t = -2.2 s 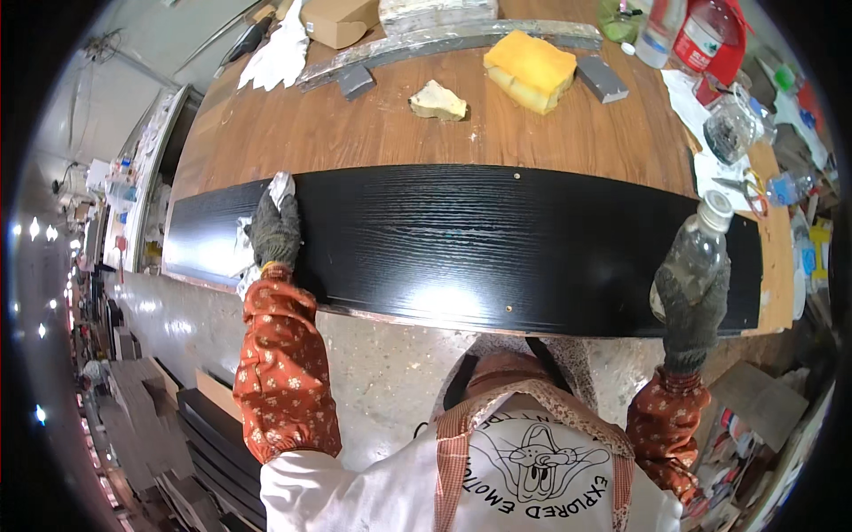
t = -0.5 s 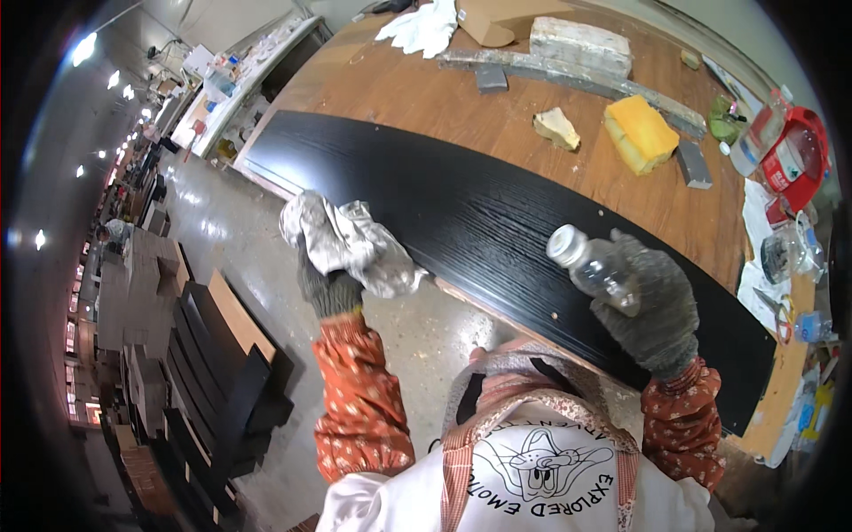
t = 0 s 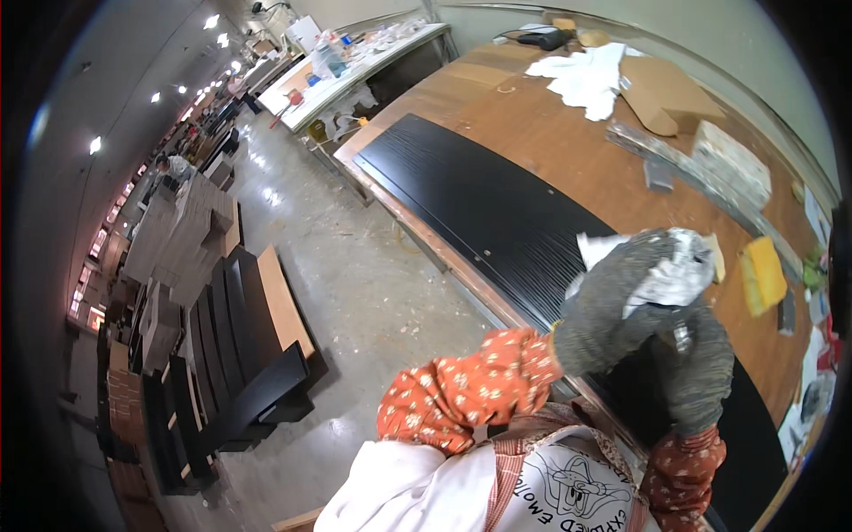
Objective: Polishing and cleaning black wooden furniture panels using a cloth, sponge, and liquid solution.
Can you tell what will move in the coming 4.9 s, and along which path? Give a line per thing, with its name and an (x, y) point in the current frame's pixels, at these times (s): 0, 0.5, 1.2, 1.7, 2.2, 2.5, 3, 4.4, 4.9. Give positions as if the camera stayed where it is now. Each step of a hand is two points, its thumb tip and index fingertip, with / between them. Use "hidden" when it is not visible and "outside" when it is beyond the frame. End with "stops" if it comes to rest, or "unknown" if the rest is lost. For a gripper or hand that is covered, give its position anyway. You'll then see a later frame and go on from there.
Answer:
white cleaning rag: (652, 266) (462, 167) (435, 182) (416, 184) (400, 166) (518, 197) (372, 126) (378, 147) (428, 147)
small clear plastic bottle with white cap: (679, 330) (706, 321) (701, 319) (706, 329) (702, 332) (638, 274) (466, 150) (455, 128) (458, 131)
left hand: (669, 308)/(662, 243) (514, 184)/(514, 174) (467, 195)/(451, 179) (445, 196)/(439, 185) (439, 166)/(439, 157) (523, 225)/(543, 204) (367, 124)/(364, 118) (386, 171)/(395, 148) (439, 158)/(447, 138)
right hand: (669, 342)/(688, 299) (690, 329)/(723, 324) (680, 333)/(725, 327) (685, 339)/(734, 336) (692, 340)/(731, 338) (632, 291)/(671, 292) (474, 196)/(505, 178) (463, 155)/(495, 146) (476, 143)/(505, 148)

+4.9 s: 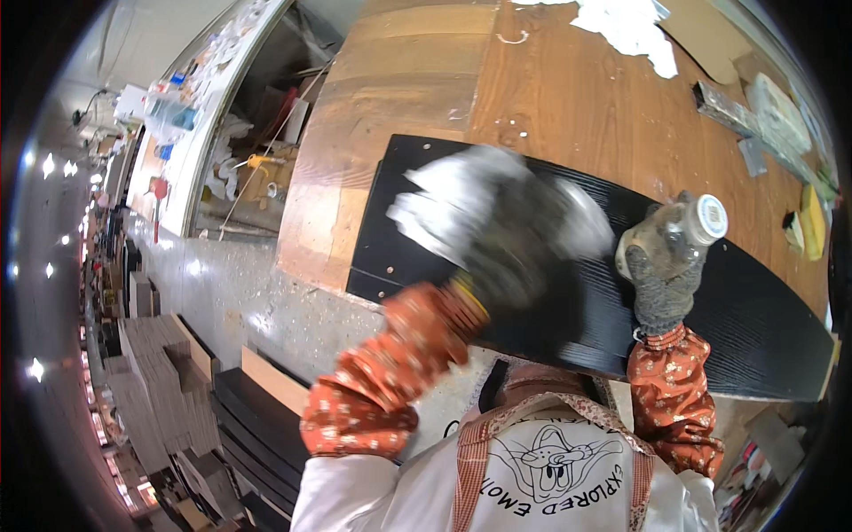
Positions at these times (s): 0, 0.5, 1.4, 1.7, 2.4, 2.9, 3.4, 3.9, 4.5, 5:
white cleaning rag: (486, 206) (279, 227) (435, 313) (304, 307) (317, 336) (329, 295) (415, 349) (433, 344) (409, 335) (413, 347)
small clear plastic bottle with white cap: (670, 238) (672, 242) (671, 245) (688, 208) (658, 227) (615, 264) (713, 132) (706, 177) stops
long curved black wooden panel: (632, 293) (632, 293) (632, 293) (636, 270) (633, 299) (622, 303) (639, 317) (639, 317) (623, 317) (631, 315)
left hand: (518, 219)/(518, 177) (284, 228)/(280, 222) (489, 342)/(488, 310) (298, 304)/(293, 294) (314, 349)/(304, 325) (318, 306)/(309, 285) (457, 366)/(429, 348) (453, 359)/(435, 333) (402, 350)/(392, 336) (380, 353)/(385, 328)
right hand: (674, 237)/(679, 206) (630, 244)/(687, 207) (651, 231)/(689, 192) (654, 194)/(697, 167) (642, 230)/(663, 178) (621, 263)/(625, 190) (691, 127)/(710, 105) (655, 214)/(667, 188) (595, 244)/(605, 214) (695, 156)/(738, 133)

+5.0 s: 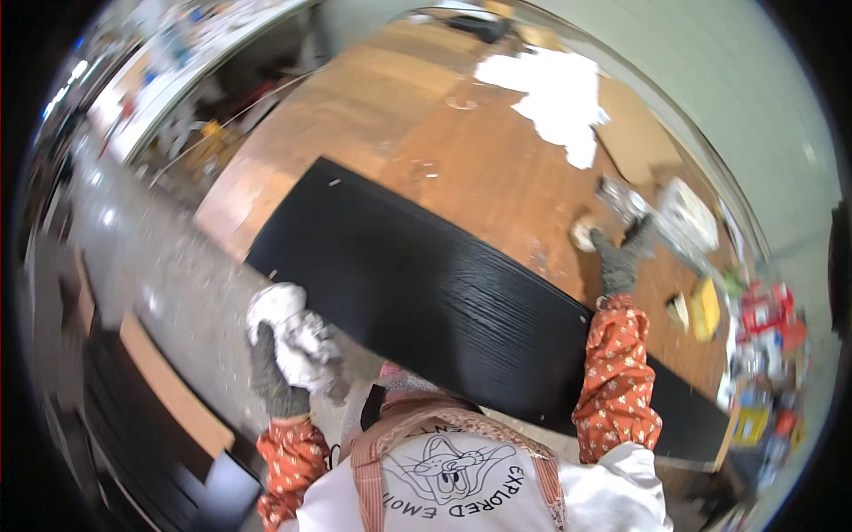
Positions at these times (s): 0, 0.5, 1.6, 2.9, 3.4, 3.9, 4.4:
white cleaning rag: (296, 335) (294, 341) (239, 335) (244, 211) (268, 222) (259, 236) (205, 248)
small clear plastic bottle with white cap: (600, 227) (412, 241) (289, 218) (435, 150) (481, 189) (484, 187) (482, 195)
long curved black wooden panel: (532, 343) (532, 343) (472, 323) (514, 335) (500, 356) (491, 364) (499, 356)
left hand: (262, 329)/(273, 308) (262, 337)/(271, 309) (214, 336)/(218, 323) (276, 227)/(267, 190) (286, 232)/(293, 200) (277, 249)/(283, 218) (211, 233)/(205, 221)
right hand: (596, 230)/(641, 216) (425, 254)/(408, 200) (328, 228)/(296, 190) (412, 184)/(448, 137) (440, 202)/(495, 166) (436, 205)/(489, 161) (445, 205)/(497, 173)

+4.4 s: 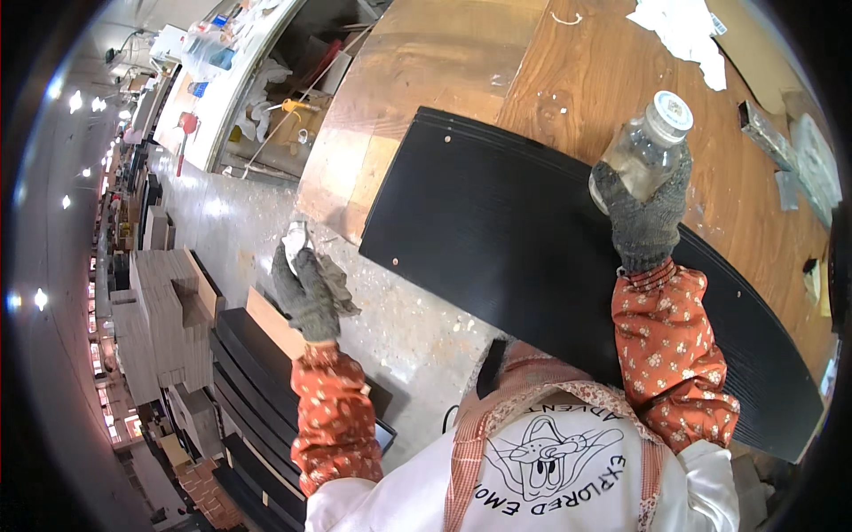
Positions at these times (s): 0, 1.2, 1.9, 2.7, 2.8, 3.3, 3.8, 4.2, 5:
white cleaning rag: (313, 266) (573, 220) (551, 271) (482, 307) (462, 304) (506, 302) (569, 346) (406, 258) (375, 287)
small clear plastic bottle with white cap: (639, 156) (767, 274) (802, 291) (800, 214) (803, 210) (806, 240) stops
small stained pale yellow sponge: (812, 286) (812, 286) (812, 286) (812, 286) (812, 286) (809, 281) (799, 295) (689, 266) (471, 108)
long curved black wooden panel: (646, 313) (687, 329) (680, 300) stops
left hand: (313, 251)/(303, 236) (586, 204)/(588, 175) (611, 237)/(606, 210) (499, 307)/(465, 281) (482, 306)/(440, 281) (513, 310)/(486, 291) (609, 356)/(616, 332) (458, 260)/(428, 229) (360, 251)/(379, 258)
right hand: (593, 169)/(652, 123) (744, 256)/(785, 263) (793, 287)/(814, 279) (790, 219)/(810, 215) (797, 219)/(814, 211) (804, 287)/(812, 272) (792, 305)/(814, 273) (679, 294)/(719, 237) (486, 121)/(495, 88)

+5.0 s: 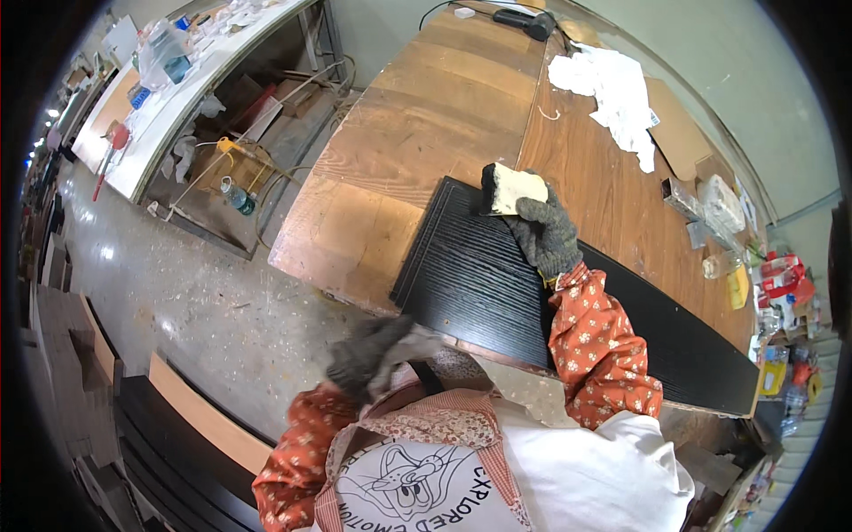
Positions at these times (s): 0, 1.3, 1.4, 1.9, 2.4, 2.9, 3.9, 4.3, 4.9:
white cleaning rag: (406, 352) (327, 297) (296, 264) (266, 241) (274, 244) (286, 226) (346, 183) (427, 194) (437, 199)
small stained pale yellow sponge: (513, 190) (436, 199) (439, 188) (389, 261) (434, 158) (379, 253) (383, 324) (421, 328) (438, 327)
left hand: (394, 316)/(402, 324) (332, 282)/(352, 270) (304, 245)/(320, 243) (249, 217)/(269, 213) (264, 209)/(268, 214) (269, 192)/(287, 194) (367, 177)/(368, 177) (427, 195)/(451, 184) (462, 223)/(469, 186)
right hand: (528, 203)/(525, 175) (433, 213)/(449, 169) (436, 199)/(452, 158) (392, 266)/(402, 225) (430, 170)/(448, 141) (378, 270)/(392, 226) (356, 344)/(364, 315) (415, 344)/(431, 323) (430, 334)/(452, 319)

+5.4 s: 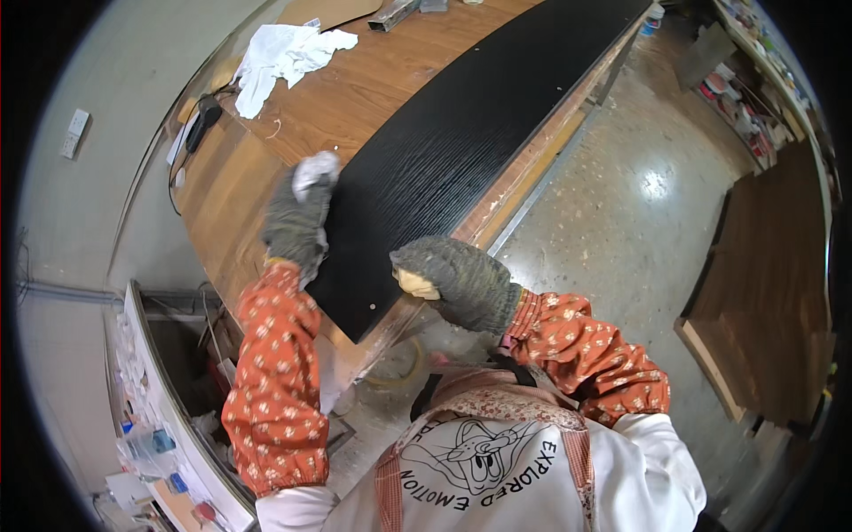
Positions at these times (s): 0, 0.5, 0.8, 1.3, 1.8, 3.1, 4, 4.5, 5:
white cleaning rag: (313, 186) (328, 202) (331, 206) (338, 198) (305, 233) (323, 143) (300, 169) (303, 166) (335, 116)
small stained pale yellow sponge: (414, 281) (388, 317) (531, 142) (467, 230) (402, 192) (375, 221) (479, 60) (481, 63) (488, 62)
left hand: (332, 177)/(321, 167) (359, 185)/(335, 162) (354, 196)/(331, 171) (359, 192)/(341, 166) (310, 230)/(285, 226) (330, 145)/(320, 117) (322, 148)/(303, 138) (322, 149)/(305, 137) (355, 100)/(334, 94)
right hand: (431, 278)/(412, 240) (412, 308)/(392, 285) (524, 161)/(525, 125) (481, 233)/(452, 220) (410, 189)/(387, 189) (385, 218)/(370, 212) (469, 66)/(479, 45) (478, 74)/(471, 54) (497, 64)/(483, 48)

